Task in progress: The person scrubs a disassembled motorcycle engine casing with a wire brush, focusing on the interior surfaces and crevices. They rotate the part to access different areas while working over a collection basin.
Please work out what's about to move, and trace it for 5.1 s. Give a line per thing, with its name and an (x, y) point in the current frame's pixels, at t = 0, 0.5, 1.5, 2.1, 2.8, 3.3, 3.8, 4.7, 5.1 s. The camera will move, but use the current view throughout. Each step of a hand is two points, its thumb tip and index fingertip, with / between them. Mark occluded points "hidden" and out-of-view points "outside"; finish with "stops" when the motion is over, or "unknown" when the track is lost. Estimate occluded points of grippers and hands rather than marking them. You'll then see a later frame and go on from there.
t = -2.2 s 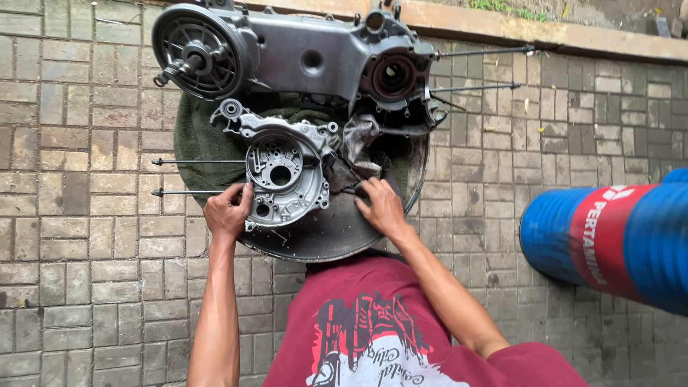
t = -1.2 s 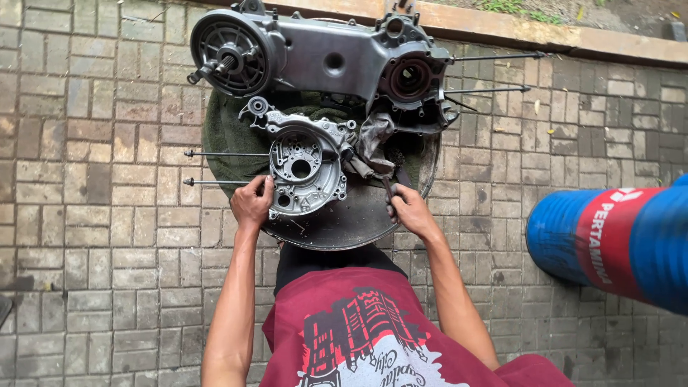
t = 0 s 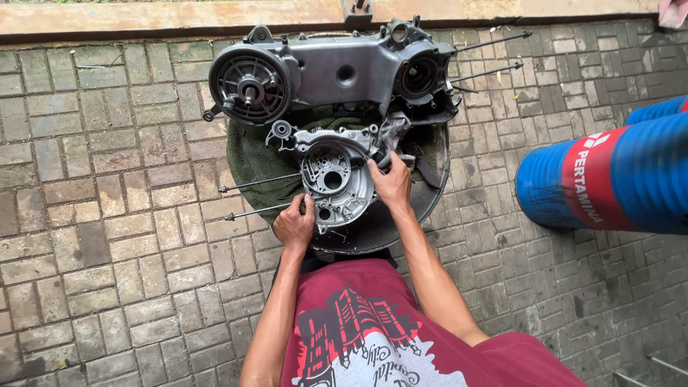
small dark scrubbing pad: (382, 162) (381, 162) (381, 162) (381, 162) (387, 164) (374, 165) (361, 166) (376, 156) (383, 158)
right hand: (371, 162)/(380, 168) (370, 161)/(380, 173) (371, 159)/(377, 171) (373, 161)/(378, 175) (372, 171)/(381, 165) (335, 199)/(341, 180) (357, 183)/(355, 168) (367, 155)/(378, 152) (377, 160)/(386, 153)

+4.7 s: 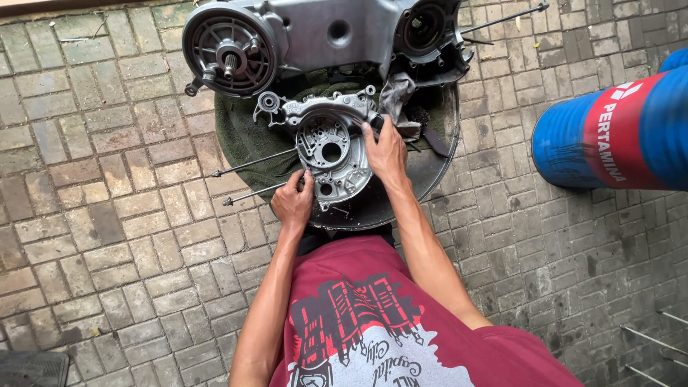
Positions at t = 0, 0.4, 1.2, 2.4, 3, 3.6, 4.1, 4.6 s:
right hand: (364, 125)/(377, 119) (376, 129)/(386, 121) (376, 124)/(379, 122) (362, 120)/(371, 107) (360, 117)/(372, 112) (358, 119)/(369, 119) (357, 137)/(380, 108) (367, 129)/(368, 124)

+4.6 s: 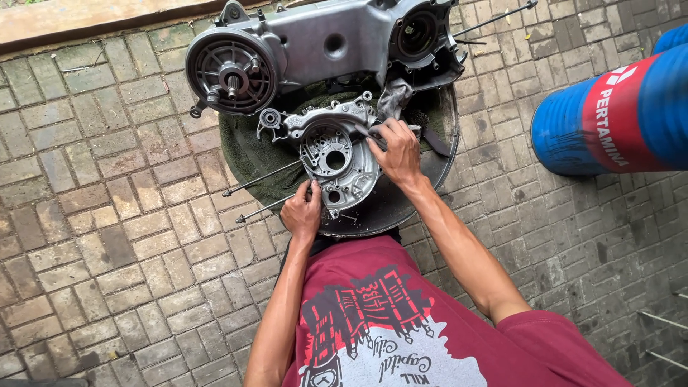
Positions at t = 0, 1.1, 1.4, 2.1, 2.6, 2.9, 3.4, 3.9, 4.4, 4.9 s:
small dark scrubbing pad: (376, 132) (366, 131) (366, 131) (363, 128) (360, 125) (365, 128) (358, 124) (361, 127) (359, 124) (355, 123)
right hand: (369, 138)/(370, 134) (364, 133)/(363, 132) (367, 134)/(368, 135) (360, 128)/(363, 130) (356, 124)/(361, 128) (362, 128)/(368, 133) (355, 126)/(359, 128) (358, 129)/(364, 130) (357, 128)/(363, 129) (352, 127)/(357, 128)

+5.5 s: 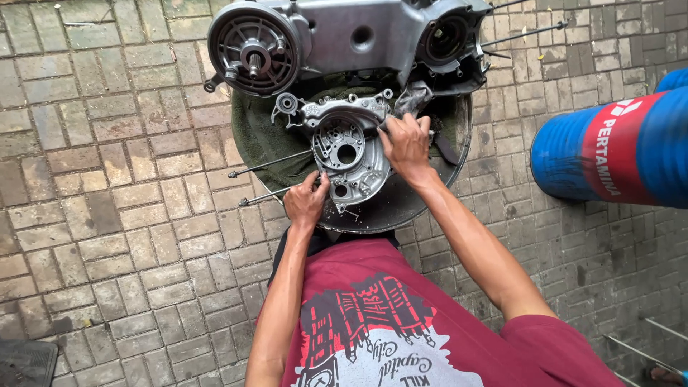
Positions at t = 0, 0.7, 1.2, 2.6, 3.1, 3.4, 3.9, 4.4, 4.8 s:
small dark scrubbing pad: (384, 127) (363, 116) (376, 120) (364, 115) (343, 113) (371, 119) (368, 118) (363, 117) (376, 121)
right hand: (381, 131)/(388, 133) (360, 119)/(367, 120) (374, 125)/(380, 125) (362, 118)/(364, 118) (340, 111)/(340, 111) (368, 122)/(371, 118) (365, 119)/(368, 116) (359, 120)/(360, 116) (373, 125)/(378, 123)

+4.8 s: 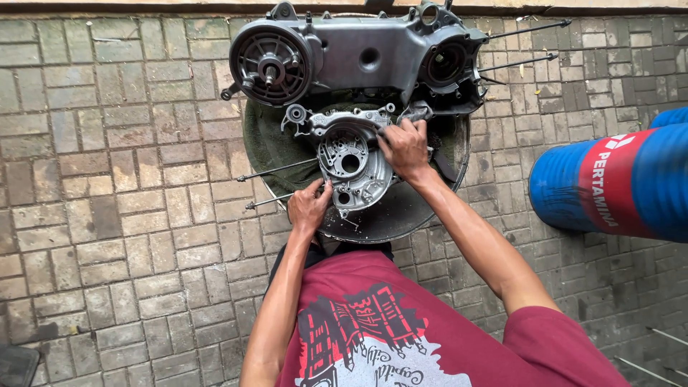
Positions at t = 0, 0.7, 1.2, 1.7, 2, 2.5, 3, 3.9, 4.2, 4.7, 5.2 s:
silver crankcase half with two long studs: (351, 159) (352, 160) (352, 158) (352, 158) (353, 158) (351, 157) (356, 160) (357, 158) (359, 160) (369, 175) (370, 182)
small dark scrubbing pad: (381, 132) (368, 126) (379, 133) (370, 127) (381, 133) (367, 123) (365, 121) (441, 193) (428, 179) (430, 175) (424, 178)
left hand: (328, 185)/(324, 184) (327, 186)/(323, 185) (329, 186)/(325, 184) (330, 185)/(326, 184) (330, 186)/(325, 184) (329, 185)/(326, 183) (333, 187)/(329, 184) (338, 179)/(336, 182) (341, 182)/(338, 185) (351, 200)/(350, 209) (349, 208)/(349, 216)
right hand: (377, 136)/(382, 134) (365, 127)/(366, 125) (378, 132)/(383, 136) (370, 130)/(375, 132) (380, 137)/(385, 136) (366, 128)/(370, 127) (365, 126)/(371, 129) (434, 195)/(433, 191) (423, 185)/(418, 174) (424, 180)/(421, 177) (409, 195)/(409, 180)

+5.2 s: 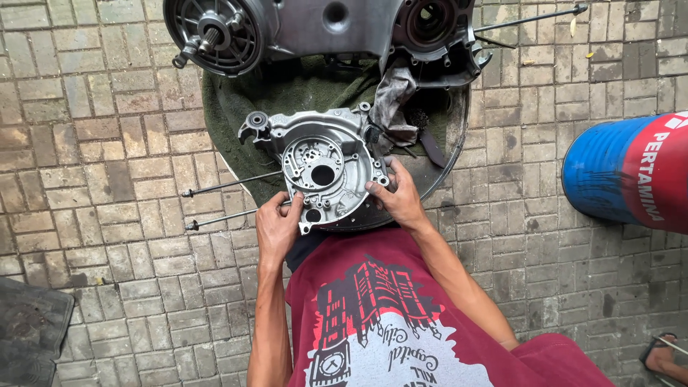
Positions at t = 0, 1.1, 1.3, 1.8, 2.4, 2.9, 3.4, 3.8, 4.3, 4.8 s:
silver crankcase half with two long studs: (325, 168) (331, 188) (330, 190) (341, 178) (326, 176) (335, 172) (345, 170) (340, 163) (338, 159) (321, 171)
small dark scrubbing pad: (389, 164) (397, 195) (394, 193) (400, 177) (381, 124) (371, 147) (383, 164) (378, 157) (354, 141) (350, 142)
left hand: (297, 197)/(300, 204) (274, 221)/(283, 220) (228, 251)/(246, 223) (294, 183)/(284, 175) (264, 186)/(284, 191) (288, 176)/(307, 191) (308, 169)/(322, 190) (291, 162)/(310, 182) (286, 157)/(304, 179) (250, 176)/(279, 186)
right hand: (369, 185)/(374, 166) (382, 208)/(382, 196) (379, 209)/(380, 195) (392, 189)/(389, 185) (379, 133)/(376, 134) (365, 156)/(372, 153) (378, 163)/(379, 162) (375, 159)/(380, 159) (353, 141)/(354, 145) (348, 150)/(355, 146)

